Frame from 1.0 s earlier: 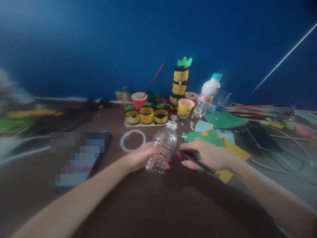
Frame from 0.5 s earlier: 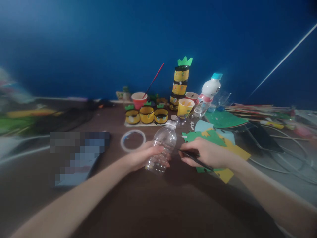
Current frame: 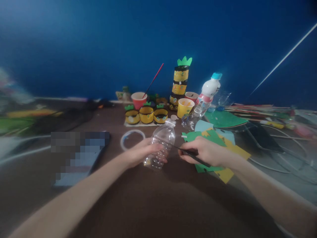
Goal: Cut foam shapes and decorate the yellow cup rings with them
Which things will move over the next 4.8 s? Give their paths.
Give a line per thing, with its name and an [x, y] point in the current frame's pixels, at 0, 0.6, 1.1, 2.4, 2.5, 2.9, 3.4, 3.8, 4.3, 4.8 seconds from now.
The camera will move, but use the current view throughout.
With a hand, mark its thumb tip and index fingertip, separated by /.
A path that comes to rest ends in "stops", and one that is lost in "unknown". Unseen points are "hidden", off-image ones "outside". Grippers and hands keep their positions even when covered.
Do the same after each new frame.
clear ribbed plastic bottle body: [158, 152] [159, 153] [159, 152] [151, 155] [151, 155] [156, 160] [158, 160] [157, 160] [157, 160] [156, 156]
left hand: [164, 147]/[168, 146] [165, 149]/[168, 147] [166, 151]/[167, 145] [145, 138]/[168, 145] [144, 137]/[169, 147] [161, 151]/[168, 152] [164, 155]/[169, 152] [164, 156]/[170, 152] [164, 154]/[169, 149] [161, 149]/[168, 144]
right hand: [184, 158]/[187, 161] [183, 162]/[186, 163] [181, 162]/[184, 163] [182, 160]/[184, 163] [182, 160]/[184, 162] [182, 164]/[184, 165] [183, 168]/[181, 164] [183, 165]/[181, 161] [185, 162]/[189, 165] [183, 159]/[187, 162]

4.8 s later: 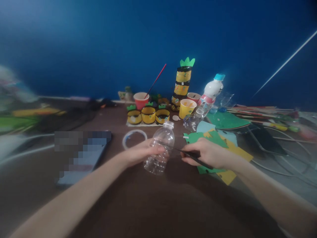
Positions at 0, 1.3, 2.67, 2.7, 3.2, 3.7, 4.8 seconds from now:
left hand: [164, 149]/[170, 145] [165, 149]/[171, 153] [151, 139]/[171, 147] [151, 139]/[171, 148] [165, 151]/[173, 153] [165, 149]/[172, 156] [154, 137]/[168, 144]
right hand: [185, 160]/[189, 163] [183, 165]/[186, 163] [184, 160]/[188, 161] [184, 160]/[188, 161] [183, 166]/[187, 163] [183, 167]/[186, 164] [182, 156]/[188, 159]

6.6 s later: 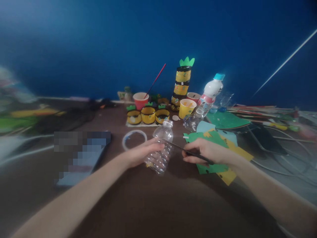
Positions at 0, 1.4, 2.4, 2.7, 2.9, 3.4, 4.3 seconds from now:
clear ribbed plastic bottle body: [159, 157] [160, 159] [160, 161] [160, 161] [161, 160] [162, 143] [160, 136]
clear plastic bottle top: [165, 130] [166, 129] [170, 134] [182, 127] [182, 127] [188, 129] [216, 115]
black-handled scissors: [186, 152] [187, 150] [187, 152] [188, 152] [190, 141] [207, 123] [225, 112]
left hand: [165, 146]/[168, 143] [166, 149]/[167, 139] [168, 150]/[169, 143] [169, 150]/[169, 144] [168, 149]/[169, 144] [165, 141]/[159, 124] [168, 147]/[156, 124]
right hand: [184, 160]/[191, 161] [186, 159]/[192, 161] [187, 160]/[191, 160] [185, 160]/[192, 161] [187, 152]/[191, 151] [196, 125]/[199, 121] [226, 117]/[221, 110]

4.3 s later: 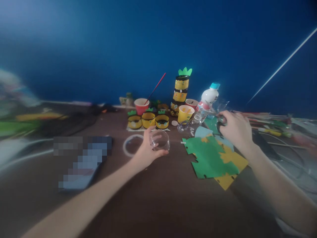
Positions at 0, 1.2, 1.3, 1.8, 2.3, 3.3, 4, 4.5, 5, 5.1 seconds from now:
clear ribbed plastic bottle body: [160, 141] [162, 144] [162, 144] [162, 144] [165, 145] stops
black-handled scissors: [221, 119] [188, 145] [188, 145] [188, 144] [188, 144] hidden [177, 131] stops
red paintbrush: [156, 88] [156, 88] [156, 88] [156, 88] [156, 88] [149, 84] [138, 83] stops
left hand: [168, 152]/[156, 129] [166, 153]/[161, 135] [166, 153]/[161, 135] [166, 154]/[161, 134] [168, 156]/[164, 137] stops
right hand: [223, 124]/[218, 117] [192, 150]/[188, 138] [193, 151]/[188, 138] [196, 146]/[185, 139] [194, 144]/[188, 143] [150, 75]/[150, 81] [133, 78]/[136, 83] [137, 76]/[138, 81] stops

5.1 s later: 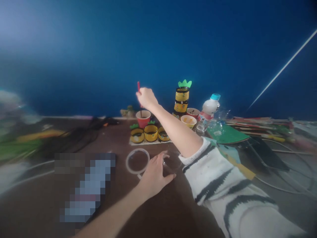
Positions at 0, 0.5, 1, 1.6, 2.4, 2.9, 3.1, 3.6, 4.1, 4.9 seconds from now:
red paintbrush: [140, 99] [142, 92] [144, 91] [145, 100] [146, 95] [149, 90] [149, 91] [149, 89] [148, 90] [165, 83]
right hand: [138, 93]/[138, 97] [139, 80]/[139, 87] [144, 80]/[142, 84] [143, 95]/[143, 100] [146, 86]/[145, 93] [146, 77]/[148, 85] [145, 77]/[148, 87] [149, 76]/[147, 81] [145, 79]/[145, 84] [178, 62]/[168, 74]

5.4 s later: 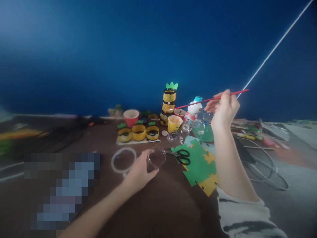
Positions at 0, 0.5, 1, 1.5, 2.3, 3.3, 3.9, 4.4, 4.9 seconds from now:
clear ribbed plastic bottle body: [156, 159] [158, 159] [164, 153] [162, 150] [160, 149] [156, 145] stops
red paintbrush: [208, 100] [192, 110] [193, 111] [191, 109] [193, 110] [208, 111] [206, 114] [205, 115] [202, 113]
left hand: [156, 168]/[154, 151] [159, 171]/[157, 155] [168, 161]/[163, 148] [165, 160]/[161, 148] [166, 159]/[158, 147] [159, 152]/[155, 145] [157, 152]/[155, 144] [157, 151]/[155, 144] [155, 151]/[154, 144]
right hand: [228, 90]/[216, 97] [195, 103]/[192, 109] [195, 104]/[191, 110] [188, 108]/[187, 112] [190, 108]/[189, 112] [211, 104]/[211, 108] [211, 107]/[212, 110] [210, 112]/[211, 112] [211, 111]/[210, 111]

